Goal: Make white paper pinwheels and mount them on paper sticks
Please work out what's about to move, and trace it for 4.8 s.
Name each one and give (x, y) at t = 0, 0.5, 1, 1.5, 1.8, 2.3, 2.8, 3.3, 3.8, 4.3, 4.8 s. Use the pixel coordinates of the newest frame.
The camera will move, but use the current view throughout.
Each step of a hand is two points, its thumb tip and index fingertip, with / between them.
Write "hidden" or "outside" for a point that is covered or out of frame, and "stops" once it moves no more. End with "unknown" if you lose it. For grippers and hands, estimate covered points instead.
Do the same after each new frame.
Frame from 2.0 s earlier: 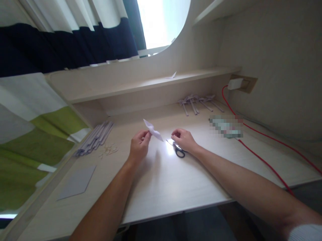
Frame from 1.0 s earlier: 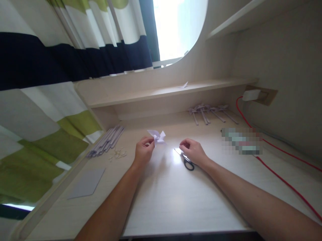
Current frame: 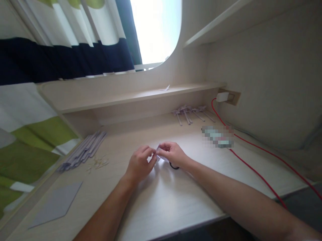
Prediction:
white paper pinwheel head: (157, 153) (159, 147) (158, 149) (160, 147) (160, 146) (160, 145) (164, 142) (165, 137) (164, 137) (163, 139) (162, 139)
rolled white paper stick: hidden hidden hidden hidden hidden (94, 133) (132, 131) (151, 142) (153, 145) (151, 147) (150, 147)
left hand: (155, 154)/(155, 157) (154, 153)/(156, 155) (134, 145)/(136, 144) (96, 142)/(91, 139) unknown
right hand: (157, 152)/(158, 153) (160, 152)/(157, 152) (161, 149)/(158, 147) (161, 145)/(162, 145) (161, 145)/(162, 145) (162, 145)/(161, 144) (165, 142)/(164, 140) (166, 138)/(165, 135) (163, 139)/(165, 137) stops

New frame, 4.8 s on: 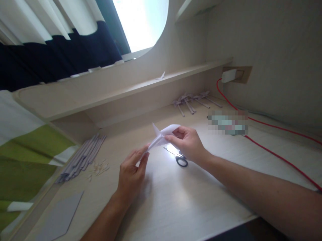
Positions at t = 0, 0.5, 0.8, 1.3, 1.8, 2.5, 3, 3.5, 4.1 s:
white paper pinwheel head: (164, 135) (160, 144) (159, 144) (161, 144) (161, 142) (158, 147) (158, 151) (157, 152) (154, 152)
rolled white paper stick: (151, 146) (151, 154) (150, 154) (150, 150) (146, 153) (149, 158) (147, 159) stops
left hand: (149, 156)/(151, 145) (149, 157)/(150, 152) (150, 156)/(152, 152) (147, 156)/(149, 150) (146, 156)/(149, 150) (147, 162)/(152, 157) (148, 163)/(153, 158) stops
right hand: (164, 137)/(164, 133) (163, 148)/(161, 147) (163, 149)/(161, 149) (163, 149)/(162, 151) (164, 147)/(164, 149) (166, 153)/(164, 156) (165, 156)/(165, 161) (164, 160)/(165, 164) (163, 159)/(164, 165)

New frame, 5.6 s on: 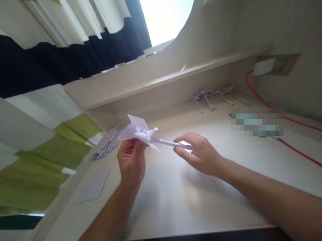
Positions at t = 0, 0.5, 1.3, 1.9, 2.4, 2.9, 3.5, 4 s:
white paper pinwheel head: (140, 133) (138, 130) (190, 98) (214, 86) (220, 85) hidden hidden hidden
rolled white paper stick: (169, 143) (160, 142) (201, 109) (222, 93) (225, 90) hidden hidden hidden
left hand: (145, 139)/(143, 136) (140, 135)/(143, 137) (157, 144)/(160, 141) (159, 142)/(160, 140) (161, 140)/(162, 140) (160, 142)/(161, 140) (114, 159)/(110, 161) (98, 192)/(93, 195)
right hand: (177, 147)/(176, 146) (171, 150)/(172, 155) (203, 117)/(207, 114) (219, 97)/(223, 96) (221, 92)/(226, 90) unknown

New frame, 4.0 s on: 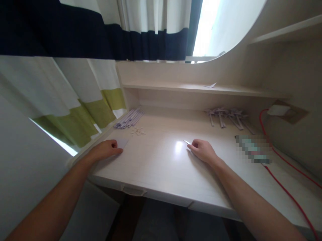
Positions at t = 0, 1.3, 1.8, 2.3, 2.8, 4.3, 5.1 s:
square white paper sheet: (118, 147) (119, 146) (191, 93) (208, 92) (214, 82) (193, 101) (206, 99)
left hand: (121, 150)/(116, 151) (118, 144)/(116, 147) (186, 97)/(187, 98) (190, 91)/(195, 88) (189, 90)/(196, 84) (196, 93)/(195, 95) (205, 92)/(206, 92)
right hand: (189, 145)/(192, 149) (190, 145)/(191, 148) (204, 97)/(208, 82) (234, 91)/(231, 81) (236, 94)/(241, 89) (212, 101)/(212, 100) (227, 90)/(228, 92)

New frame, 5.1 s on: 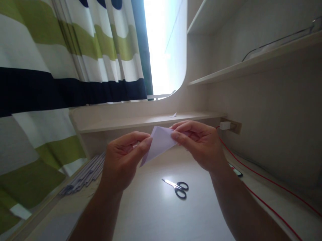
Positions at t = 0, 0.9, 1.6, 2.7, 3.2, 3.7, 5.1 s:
square white paper sheet: (160, 142) (156, 150) (157, 152) (158, 153) (158, 154) (158, 145) (158, 150)
left hand: (153, 140)/(155, 138) (150, 141)/(153, 143) (151, 144)/(153, 145) (153, 147)/(154, 145) (154, 147)/(156, 146) (151, 144)/(153, 144) (155, 149)/(157, 149)
right hand: (172, 135)/(173, 136) (167, 144)/(168, 142) (168, 146)/(170, 143) (168, 144)/(172, 142) (168, 145)/(172, 143) (170, 142)/(170, 133) (175, 136)/(175, 139)

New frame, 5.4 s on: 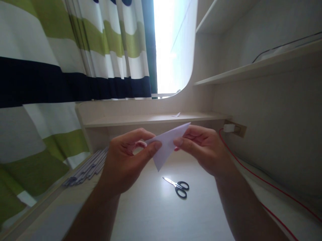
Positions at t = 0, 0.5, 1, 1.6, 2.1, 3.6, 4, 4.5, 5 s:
square white paper sheet: (166, 143) (163, 135) (153, 130) (166, 135) (169, 141) (163, 135) (157, 130) (162, 133) (162, 155)
left hand: (162, 145)/(163, 145) (162, 136)/(159, 138) (147, 128)/(145, 130) (162, 136)/(159, 139) (167, 141)/(163, 144) (159, 138)/(157, 139) (154, 132)/(150, 134) (158, 136)/(154, 139) (161, 140)/(159, 143)
right hand: (173, 143)/(171, 140) (160, 154)/(157, 150) (162, 157)/(161, 161) (168, 143)/(166, 146) (174, 135)/(172, 138) (164, 147)/(163, 156) (165, 151)/(163, 162) (169, 142)/(166, 150) (167, 152)/(168, 159)

